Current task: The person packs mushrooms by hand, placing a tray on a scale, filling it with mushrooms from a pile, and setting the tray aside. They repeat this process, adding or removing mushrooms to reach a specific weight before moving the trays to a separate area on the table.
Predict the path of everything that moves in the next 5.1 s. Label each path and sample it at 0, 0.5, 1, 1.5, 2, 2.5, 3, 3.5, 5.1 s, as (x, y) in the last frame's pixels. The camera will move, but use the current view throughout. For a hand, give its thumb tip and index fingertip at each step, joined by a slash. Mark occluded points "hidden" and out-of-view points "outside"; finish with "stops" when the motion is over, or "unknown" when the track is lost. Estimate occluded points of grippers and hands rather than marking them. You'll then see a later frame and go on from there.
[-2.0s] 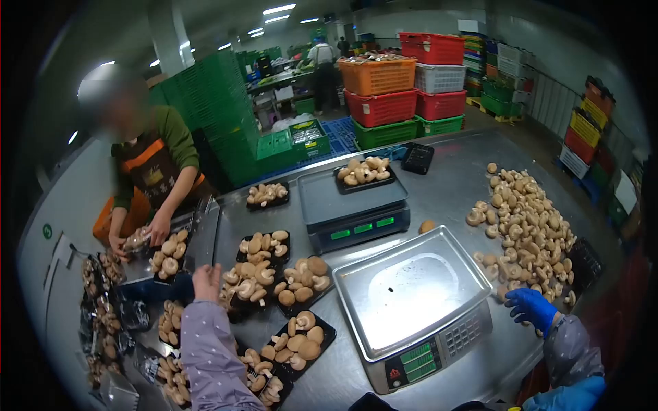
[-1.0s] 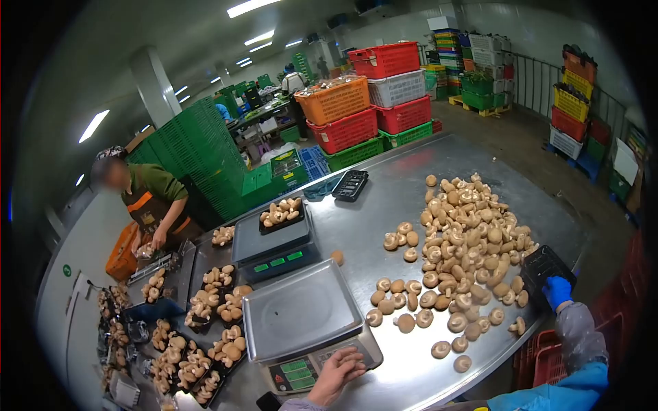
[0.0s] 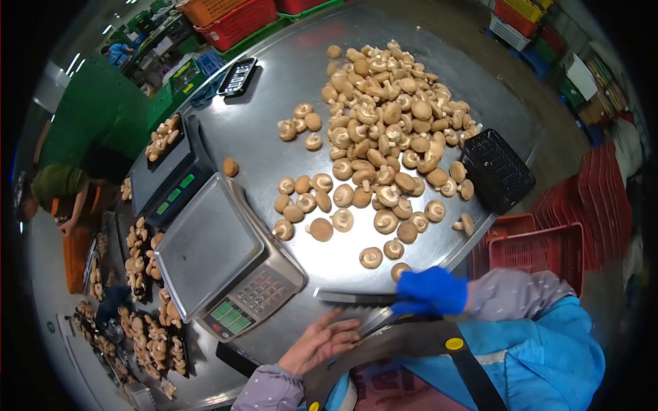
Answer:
black plastic mushroom tray: (362, 299) (386, 223) (395, 200) (389, 233) (351, 265) (256, 282) (195, 269) stops
brown mushroom with white stem: hidden hidden hidden hidden hidden (285, 224) (281, 255) (284, 268) hidden
small brown mushroom: hidden hidden hidden hidden hidden (215, 270) (168, 262) (156, 250) hidden
left hand: (332, 324)/(345, 312) (360, 236)/(365, 235) (365, 203)/(364, 197) (368, 255)/(364, 245) (323, 286)/(326, 275) (242, 315)/(230, 287) (182, 295)/(182, 285) (164, 260)/(160, 249) (199, 325)/(198, 315)
right hand: (399, 307)/(406, 291) (402, 234)/(405, 222) (373, 147)/(375, 124) (395, 170)/(390, 167) (344, 305)/(322, 286) (280, 250)/(280, 200) (278, 271)/(276, 236) (285, 286)/(283, 255) (199, 264)/(190, 253)

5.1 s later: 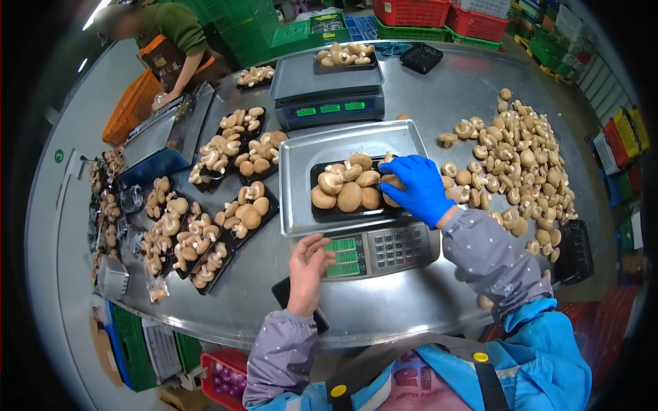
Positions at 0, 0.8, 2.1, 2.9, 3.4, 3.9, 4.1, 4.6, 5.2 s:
black plastic mushroom tray: (358, 189) (358, 189) (253, 160) (158, 143) (158, 137) stops
black plastic mushroom tray: (575, 252) (575, 252) (575, 252) (575, 252) (575, 252) (575, 250) (576, 250) (572, 244) (504, 251)
brown mushroom: (392, 185) (452, 155) hidden hidden hidden hidden hidden hidden hidden
left hand: (322, 248)/(320, 236) (302, 249)/(301, 237) (237, 194)/(235, 173) (161, 159)/(161, 167) (186, 155)/(184, 148) (348, 230)/(345, 218) (416, 281)/(416, 273) (479, 299)/(477, 294) (468, 287)/(465, 282)
right hand: (389, 185)/(386, 168) (446, 163)/(450, 151) (338, 151)/(338, 140) (426, 183)/(427, 180) (506, 234)/(506, 232) (575, 264)/(579, 260) (577, 265)/(578, 263) (574, 265)/(576, 258) (539, 279)/(538, 274)

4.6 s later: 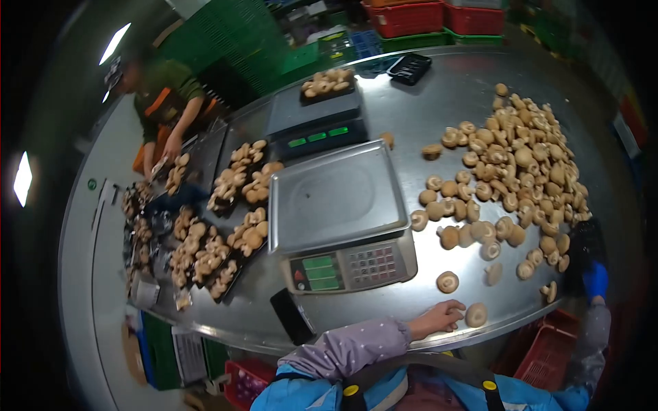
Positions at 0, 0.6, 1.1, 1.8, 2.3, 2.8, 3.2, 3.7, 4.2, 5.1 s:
black plastic mushroom tray: (587, 248) (488, 263) (491, 268) (528, 226) (494, 261) (459, 261) (396, 251) (325, 209) (323, 207) (328, 203)
large brown mushroom: hidden hidden hidden hidden (459, 243) (413, 238) (352, 205) (427, 203) (454, 241) hidden
left hand: (459, 317)/(462, 311) (426, 305)/(432, 300) (458, 275)/(462, 279) (504, 225)/(504, 218) (466, 274)/(466, 259) (422, 278)/(425, 257) (368, 265)/(375, 243) (295, 231)/(298, 218) (268, 231)/(270, 218) (298, 226)/(296, 211)
right hand: (588, 272)/(591, 264) (525, 296)/(523, 291) (504, 297)/(507, 294) (549, 182)/(550, 179) (540, 226)/(539, 216) (483, 232)/(482, 205) (347, 220)/(344, 189) (417, 203)/(425, 184) (446, 240)/(449, 226) (352, 194)/(368, 169)

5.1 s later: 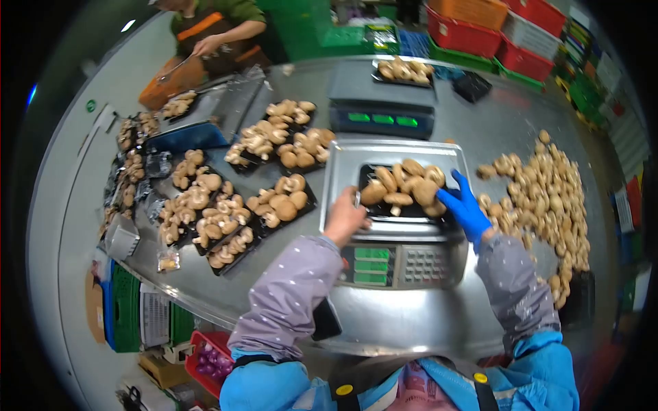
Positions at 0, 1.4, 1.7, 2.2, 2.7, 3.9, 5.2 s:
black plastic mushroom tray: (403, 193) (201, 108) (201, 108) (201, 108) hidden hidden hidden
black plastic mushroom tray: (579, 299) (579, 299) (579, 299) (581, 301) (585, 301) (498, 307) (521, 254)
left hand: (361, 209)/(358, 192) (215, 126)/(216, 128) (268, 127)/(268, 122) (410, 211)/(406, 202) (476, 289)/(475, 283) (481, 304)/(480, 307) (505, 255)/(503, 247)
right hand: (442, 192)/(453, 173) (534, 257)/(540, 247) (570, 305)/(583, 295) (579, 312)/(581, 309) (583, 310)/(584, 309) (512, 326)/(513, 322) (525, 211)/(518, 207)

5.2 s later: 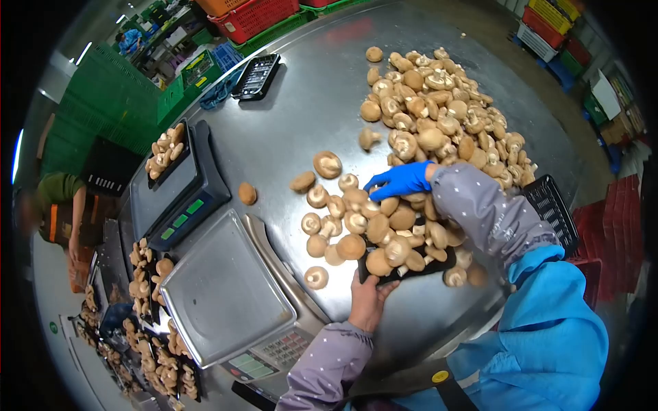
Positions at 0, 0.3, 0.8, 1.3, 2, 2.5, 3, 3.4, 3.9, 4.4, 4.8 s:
black plastic mushroom tray: (405, 253) (416, 274) (395, 317) (230, 312) (205, 327) (205, 327) (205, 327) (199, 335) (139, 338) (93, 342) (80, 337)
brown mushroom: hidden hidden hidden hidden (181, 309) (180, 308) (176, 321) hidden hidden hidden hidden
left hand: (378, 273)/(375, 260) (390, 305)/(385, 283) (366, 351)/(361, 325) (219, 344)/(206, 315) (172, 355)/(168, 341) (179, 318)/(160, 297) (174, 325)/(171, 319) (197, 343)/(193, 329) (166, 343)/(152, 324) (114, 333)/(108, 330) (112, 316)/(116, 320)
right hand: (373, 202)/(368, 192) (396, 243)/(384, 221) (441, 244)/(432, 237) (403, 280)/(403, 271) (352, 272)/(352, 265) (269, 303)/(267, 293) (287, 285)/(285, 277) (225, 310)/(217, 275) (164, 316)/(168, 294) (212, 280)/(218, 271) (316, 274)/(322, 267)

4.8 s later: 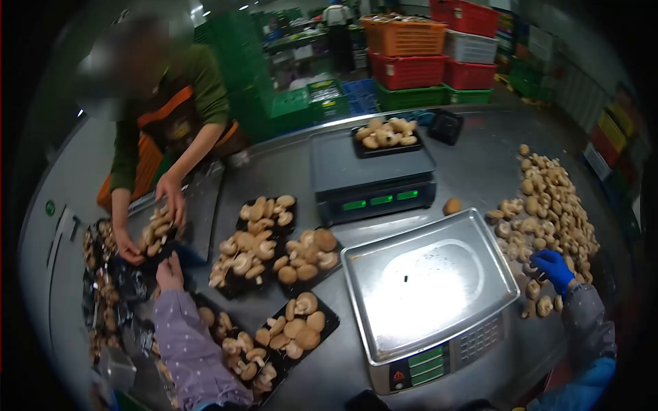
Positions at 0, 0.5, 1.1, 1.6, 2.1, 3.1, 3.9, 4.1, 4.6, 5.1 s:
black plastic mushroom tray: (602, 276) (602, 276) (604, 275) (606, 275) (607, 274) (558, 337) (570, 292) (571, 280) (570, 283) (553, 306)
left hand: (174, 253)/(174, 262) (278, 250)/(274, 235) (485, 290)/(474, 275) (507, 305)/(499, 294) (519, 316)/(515, 309) (547, 342)/(538, 339) (557, 291)/(555, 293) (558, 281)/(557, 283) (557, 287)/(555, 286) (544, 318)/(534, 310)
right hand: (537, 261)/(533, 261) (596, 281)/(602, 269) (602, 284)/(603, 279) (604, 285)/(604, 283) (605, 286)/(606, 284) (565, 360)/(563, 354) (592, 269)/(591, 251) (597, 226)/(595, 219) (584, 226)/(583, 223) (572, 265)/(563, 248)

